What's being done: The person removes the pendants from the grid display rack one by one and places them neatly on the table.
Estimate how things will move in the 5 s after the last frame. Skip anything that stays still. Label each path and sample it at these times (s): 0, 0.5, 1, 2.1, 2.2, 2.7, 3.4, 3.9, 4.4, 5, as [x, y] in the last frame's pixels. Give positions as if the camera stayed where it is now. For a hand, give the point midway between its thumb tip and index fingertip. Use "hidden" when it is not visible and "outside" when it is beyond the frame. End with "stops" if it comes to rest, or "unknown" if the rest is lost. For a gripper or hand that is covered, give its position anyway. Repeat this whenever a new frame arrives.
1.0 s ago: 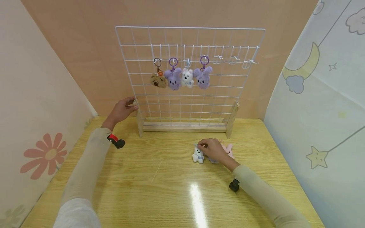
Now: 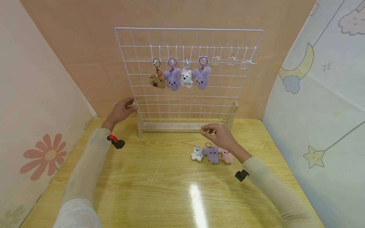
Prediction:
purple plush bunny keychain: [201, 79] [201, 79] [201, 79] [201, 78] [201, 78] [201, 78] [202, 80] [203, 82] [201, 90] [195, 105]
right hand: [204, 132] [209, 109] [215, 85] [209, 63] [208, 63] [208, 62] [210, 62] [212, 64] [208, 74] [202, 90]

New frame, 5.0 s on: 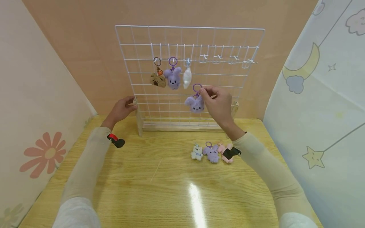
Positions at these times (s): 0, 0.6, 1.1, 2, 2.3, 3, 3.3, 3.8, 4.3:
purple plush bunny keychain: [196, 104] [193, 118] [190, 128] [184, 148] [184, 152] [184, 158] [185, 157] [185, 155] [185, 154]
right hand: [203, 90] [198, 105] [194, 116] [189, 138] [187, 143] [187, 150] [187, 147] [187, 143] [188, 143]

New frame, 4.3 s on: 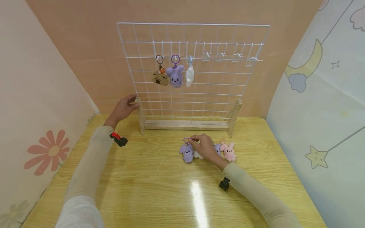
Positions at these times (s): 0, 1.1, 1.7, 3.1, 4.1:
right hand: [190, 142] [192, 141] [194, 121] [196, 66] [191, 61]

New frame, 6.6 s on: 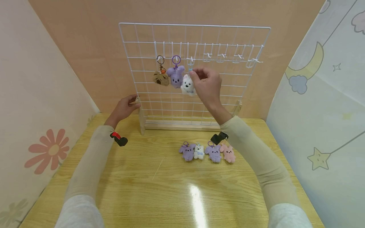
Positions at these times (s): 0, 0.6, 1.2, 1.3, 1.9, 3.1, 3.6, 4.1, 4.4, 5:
white plush bear keychain: [188, 85] [185, 97] [178, 113] [176, 116] [175, 132] [174, 155] stops
right hand: [194, 71] [189, 85] [181, 103] [180, 107] [178, 125] [175, 151] [175, 152] [176, 148] stops

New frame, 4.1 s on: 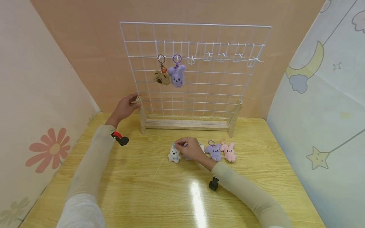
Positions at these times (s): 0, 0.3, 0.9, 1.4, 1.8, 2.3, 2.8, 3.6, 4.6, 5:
right hand: [176, 147] [176, 146] [176, 144] [177, 144] [177, 142] [178, 128] [178, 106] [184, 72] [182, 60] [181, 59]

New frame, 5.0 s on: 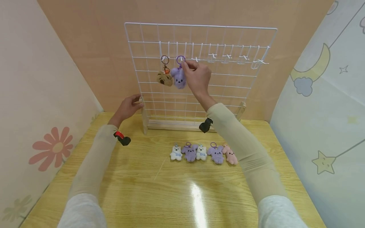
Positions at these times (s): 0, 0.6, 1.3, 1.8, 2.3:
purple plush bunny keychain: [180, 78] [179, 78] [180, 79] [180, 80] [178, 85]
right hand: [185, 60] [186, 59] [186, 61] [187, 63] [186, 67]

